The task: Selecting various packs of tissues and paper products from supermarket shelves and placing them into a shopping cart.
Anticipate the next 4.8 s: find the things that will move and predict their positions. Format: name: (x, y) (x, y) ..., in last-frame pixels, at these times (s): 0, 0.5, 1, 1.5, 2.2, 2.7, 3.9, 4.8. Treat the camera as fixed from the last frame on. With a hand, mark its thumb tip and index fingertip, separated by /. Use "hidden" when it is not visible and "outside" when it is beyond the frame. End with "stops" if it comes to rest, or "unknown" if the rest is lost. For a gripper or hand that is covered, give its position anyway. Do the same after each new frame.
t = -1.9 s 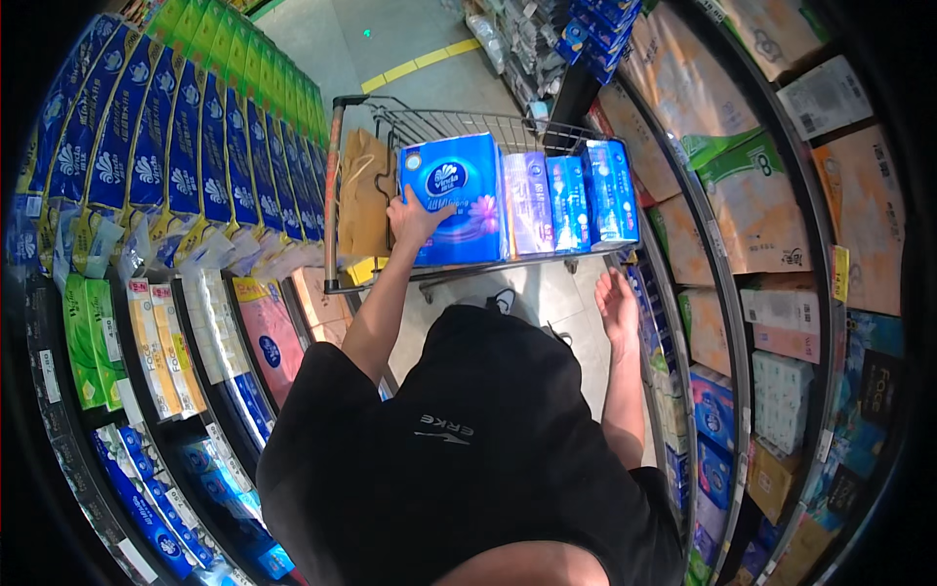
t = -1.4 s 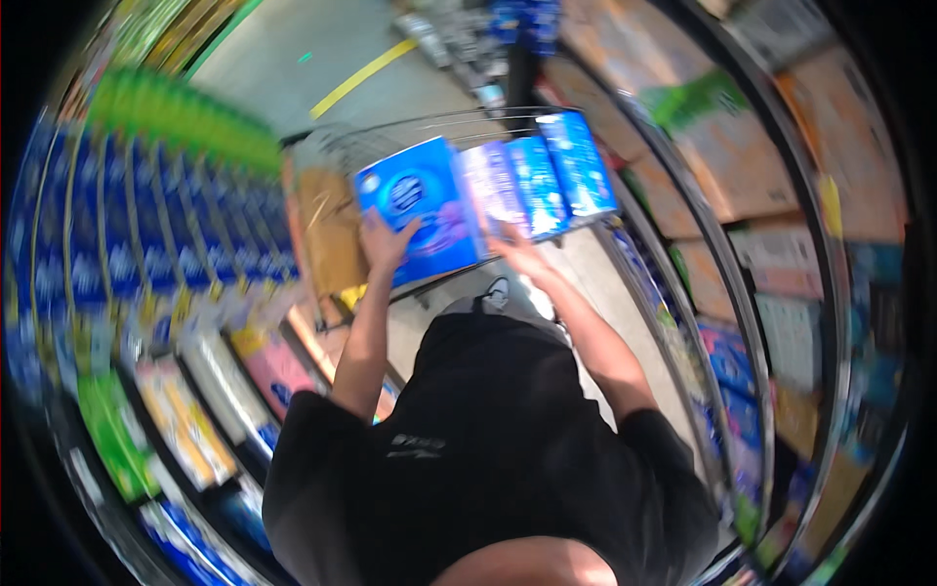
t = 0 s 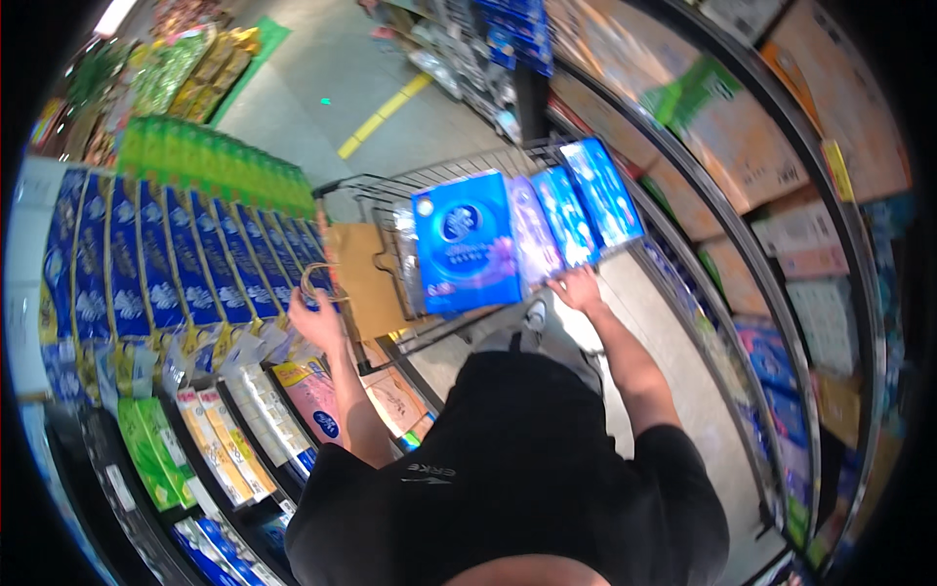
wire shopping cart: (468, 242) (498, 260) (549, 306) (610, 349) (669, 401) (688, 424) (710, 437) (710, 437)
blue Vinda tissue pack: (466, 243) (466, 243) (466, 243) (466, 243) (466, 243) (466, 243) (734, 502) (806, 523)
left hand: (319, 290)/(297, 291) (365, 296)/(359, 296) (415, 300)/(406, 277) (535, 340)/(509, 295) (648, 414)/(640, 377) (670, 451)/(654, 428) (738, 503)/(729, 483) (788, 556)/(811, 552)
right hand: (548, 284)/(557, 280) (567, 325)/(572, 317) (580, 409)/(591, 388) (613, 454)/(631, 440) (662, 504)/(676, 491) (681, 526)/(695, 512) (742, 524)/(739, 506) (799, 509)/(800, 502)

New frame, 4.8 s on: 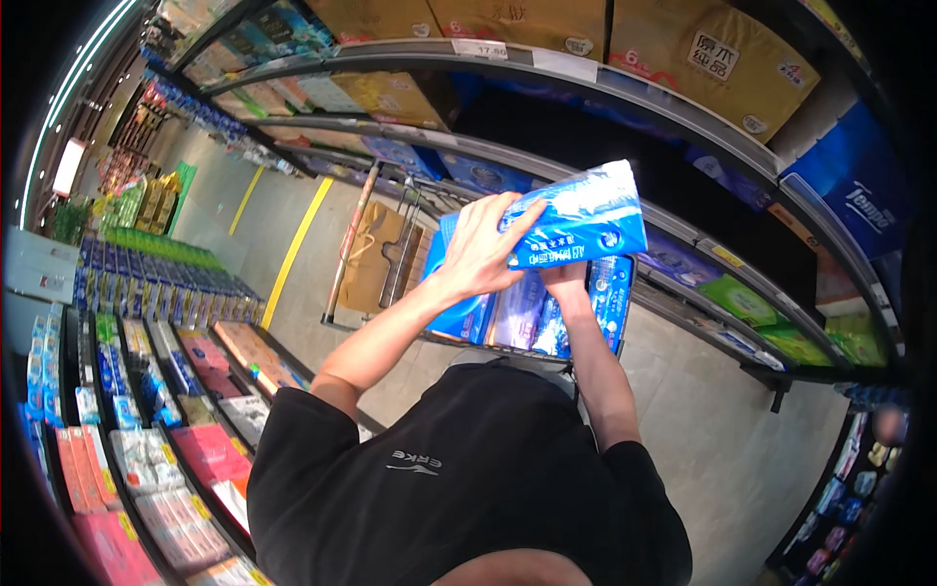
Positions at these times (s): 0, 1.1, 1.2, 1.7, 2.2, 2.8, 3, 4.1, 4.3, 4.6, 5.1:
wire shopping cart: (476, 264) (476, 264) (476, 264) (491, 282) (484, 279) (486, 269) stops
blue Vinda tissue pack: (572, 218) (520, 103) stops
blue Vinda tissue pack: (457, 293) (457, 293) (457, 293) (467, 275) (466, 277) (475, 283) (478, 283) (482, 283) stops
left hand: (516, 261)/(542, 202) (508, 123)/(514, 100) (512, 196)/(517, 172) (472, 331)/(476, 305) (488, 327)/(466, 302) (457, 289)/(433, 290) (456, 286)/(437, 288) (441, 282)/(441, 290) (443, 284)/(444, 294) (446, 287)/(448, 294) (454, 292)/(450, 292)
right hand: (577, 229)/(556, 218) (596, 396)/(591, 389) (602, 384)/(597, 377) (618, 322)/(619, 320) (590, 325)/(598, 316) (617, 347)/(616, 346) (617, 349)/(617, 347) (548, 418)/(549, 421) (541, 416)/(543, 421) (543, 399)/(543, 408) (553, 376)/(551, 378)

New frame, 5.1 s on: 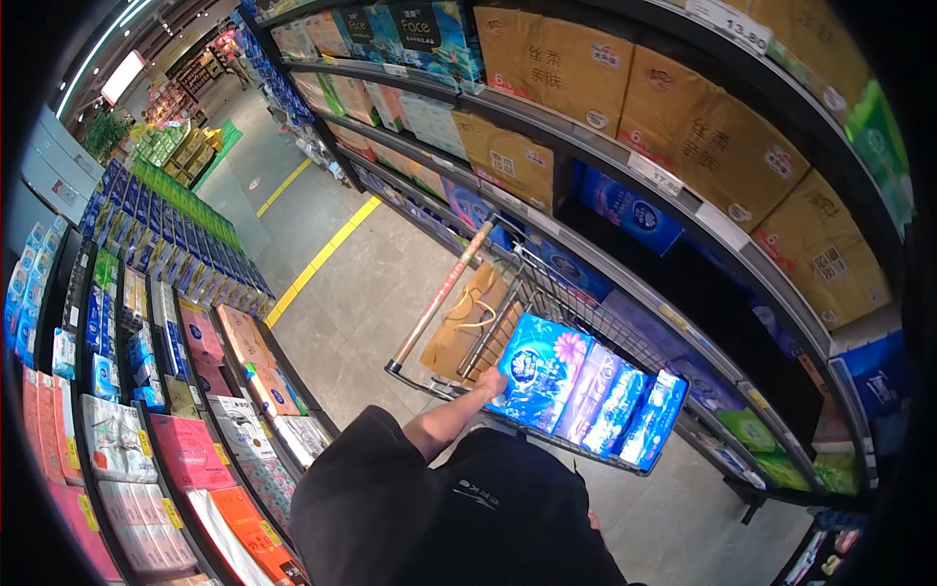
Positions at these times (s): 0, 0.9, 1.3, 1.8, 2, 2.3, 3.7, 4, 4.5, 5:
blue Vinda tissue pack: (539, 371) (567, 365) (614, 381) (654, 291) (631, 237) (609, 208) (638, 244) stops
blue Vinda tissue pack: (653, 419) (653, 419) (653, 419) (653, 419) (653, 419) (653, 419) (655, 415) (654, 414) (667, 416) (736, 381)
left hand: (505, 374)/(498, 371) (540, 347)/(536, 349) (611, 367)/(601, 372) (648, 359)/(648, 352) (623, 256)/(615, 252) (612, 239)/(612, 219) (597, 435)/(590, 423) (604, 443)/(598, 431) (616, 437)/(607, 430) (708, 383)/(735, 392)
right hand: (578, 473)/(575, 474) (600, 487)/(598, 487) (612, 406)/(589, 403) (640, 302)/(626, 287) (635, 253)/(619, 232) (622, 236)/(604, 217) (641, 432)/(644, 424) (639, 419)/(638, 417) (664, 406)/(668, 421) (740, 427)/(752, 444)

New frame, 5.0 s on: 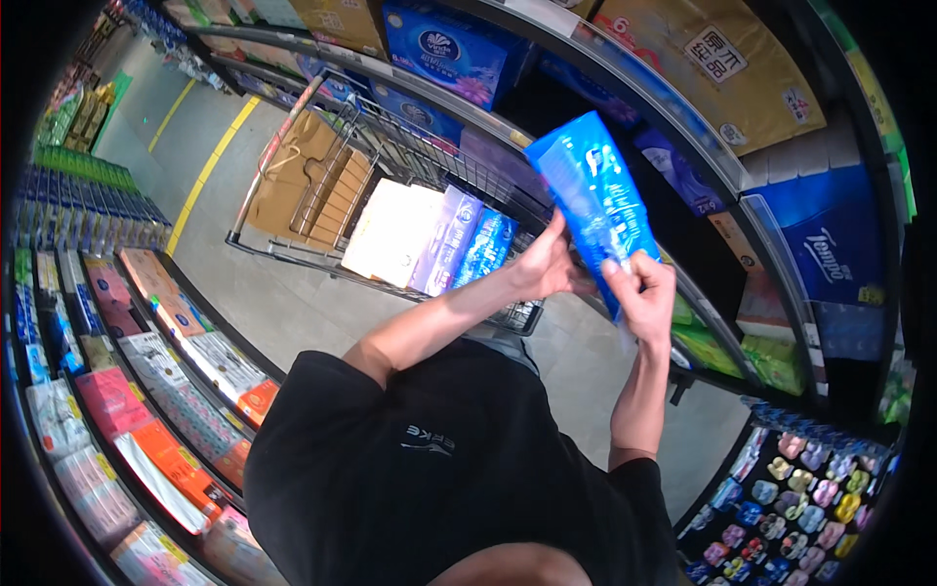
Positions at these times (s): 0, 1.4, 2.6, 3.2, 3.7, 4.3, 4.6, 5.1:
blue Vinda tissue pack: (596, 202) (576, 92) (579, 104) (579, 104) (579, 104) hidden hidden hidden
blue Vinda tissue pack: (485, 251) (485, 251) (485, 263) (511, 261) (580, 242) (582, 126) (573, 119) (572, 123)
left hand: (557, 206)/(607, 226) (446, 252)/(449, 252) (484, 266)/(470, 249) (517, 258)/(507, 261) (565, 309)/(579, 303) (584, 132)/(586, 124) (498, 204)/(495, 199) (439, 253)/(421, 234)
right hand: (607, 262)/(633, 291) (593, 134)/(601, 103) (557, 367)/(566, 356) (539, 329)/(547, 317) (571, 272)/(551, 252) (571, 145)/(546, 126) (594, 122)/(570, 113) (568, 275)/(554, 269)

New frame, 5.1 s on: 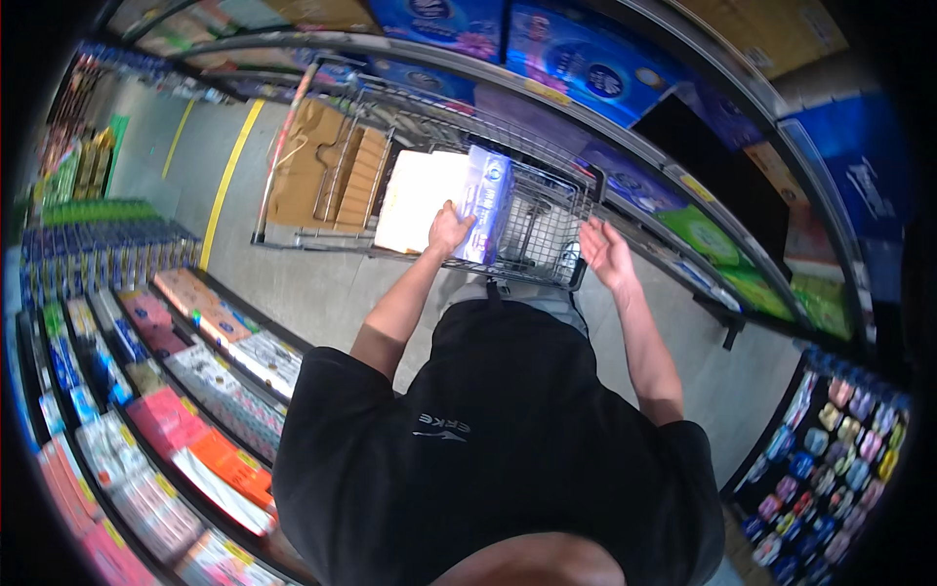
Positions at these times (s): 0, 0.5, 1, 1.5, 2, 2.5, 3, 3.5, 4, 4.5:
purple tissue pack: (485, 205) (508, 212) (678, 254) (738, 190) (700, 116) (694, 107) (700, 125) stops
pale orange tissue pack: (442, 198) (442, 198) (442, 198) (442, 198) (442, 198) (435, 201) (430, 215) (443, 212) (509, 201) (672, 265)
left hand: (469, 218)/(447, 202) (512, 210)/(501, 216) (701, 329)/(695, 322) (748, 232)/(750, 225) (640, 225)/(641, 212) (452, 247)/(444, 238) (434, 217)/(419, 218) (441, 211)/(433, 217) (510, 193)/(499, 201) (735, 318)/(736, 310)
right hand: (606, 222)/(590, 217) (604, 275)/(591, 270) (666, 296)/(671, 271) (729, 199)/(722, 176) (736, 128)/(710, 106) (743, 124)/(715, 105) (747, 187)/(720, 171) (713, 261)/(692, 251) (693, 263)/(676, 254) (711, 261)/(674, 247)

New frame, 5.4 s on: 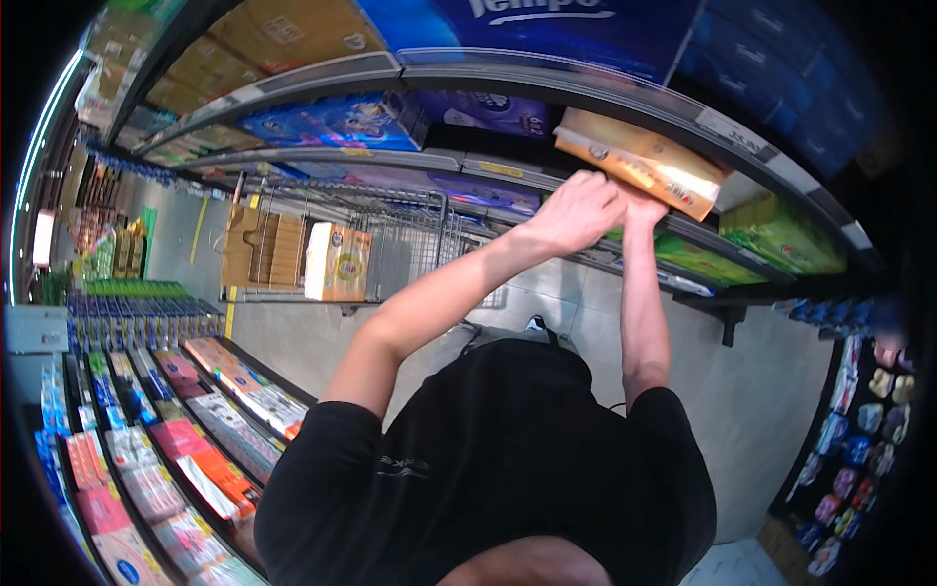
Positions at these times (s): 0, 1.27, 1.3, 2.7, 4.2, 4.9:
pale orange tissue pack: (640, 163) (634, 141) (634, 141) (634, 141) hidden hidden
pale orange tissue pack: (337, 262) (350, 260) (348, 262) (340, 245) (631, 161) (633, 161)
left hand: (613, 224)/(608, 215) (333, 270)/(323, 263) (334, 272)/(326, 265) (310, 267)/(305, 229) (584, 155)/(592, 118) (602, 133)/(598, 121)
right hand: (678, 180)/(653, 150) (638, 242)/(630, 236) (628, 258)/(619, 254) (575, 290)/(566, 287) (704, 209)/(684, 194) (705, 193)/(690, 187)

